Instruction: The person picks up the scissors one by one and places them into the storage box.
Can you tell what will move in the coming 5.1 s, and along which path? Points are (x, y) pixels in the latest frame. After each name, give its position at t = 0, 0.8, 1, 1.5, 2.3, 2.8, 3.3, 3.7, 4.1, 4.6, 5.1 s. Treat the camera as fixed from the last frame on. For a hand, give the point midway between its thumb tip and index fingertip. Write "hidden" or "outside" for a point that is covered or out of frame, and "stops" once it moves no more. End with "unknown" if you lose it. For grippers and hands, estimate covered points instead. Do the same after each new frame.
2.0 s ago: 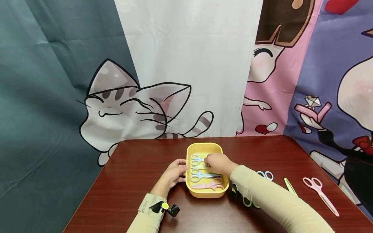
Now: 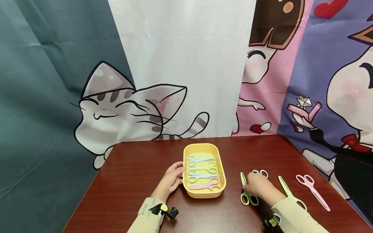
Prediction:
light green scissors: (246, 191) (246, 178) (240, 165) (210, 148) (199, 152) (197, 154) (195, 154) (196, 154) (198, 156) stops
right hand: (247, 188) (245, 177) (240, 168) (216, 151) (203, 156) (203, 158) (202, 161) (202, 160) (210, 146) (253, 162) (265, 183)

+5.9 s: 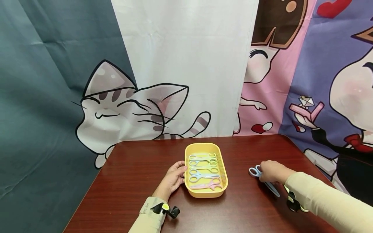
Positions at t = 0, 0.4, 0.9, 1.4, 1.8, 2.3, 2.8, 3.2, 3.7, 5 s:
light blue scissors: (263, 179) (257, 167) (228, 150) (198, 153) (198, 159) (199, 164) stops
right hand: (266, 179) (258, 169) (230, 153) (201, 153) (199, 161) (202, 167) (201, 168) (202, 167) (204, 162) (285, 177)

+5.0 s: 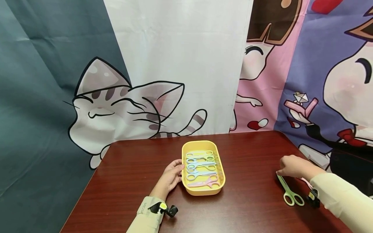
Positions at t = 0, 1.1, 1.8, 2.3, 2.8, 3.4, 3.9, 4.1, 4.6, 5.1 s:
light green scissors: (288, 191) (288, 189) (266, 168) (230, 156) (207, 164) (203, 172) stops
right hand: (281, 173) (288, 187) (265, 167) (231, 157) (206, 164) (203, 173) (203, 174) (204, 172) (239, 169) (283, 179)

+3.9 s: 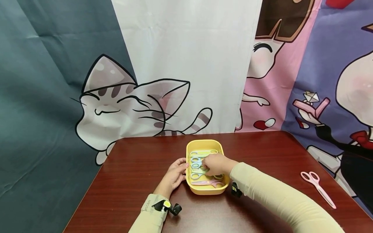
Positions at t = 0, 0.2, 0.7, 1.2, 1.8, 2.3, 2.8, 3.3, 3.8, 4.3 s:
pink scissors: (317, 186) (317, 186) (317, 186) (317, 186) (318, 185) (314, 183) (311, 182) (304, 177) (279, 164) (243, 158)
right hand: (207, 173) (208, 171) (245, 170) (290, 181) (312, 184) (312, 183) (309, 182) (301, 176) (275, 163) (239, 157)

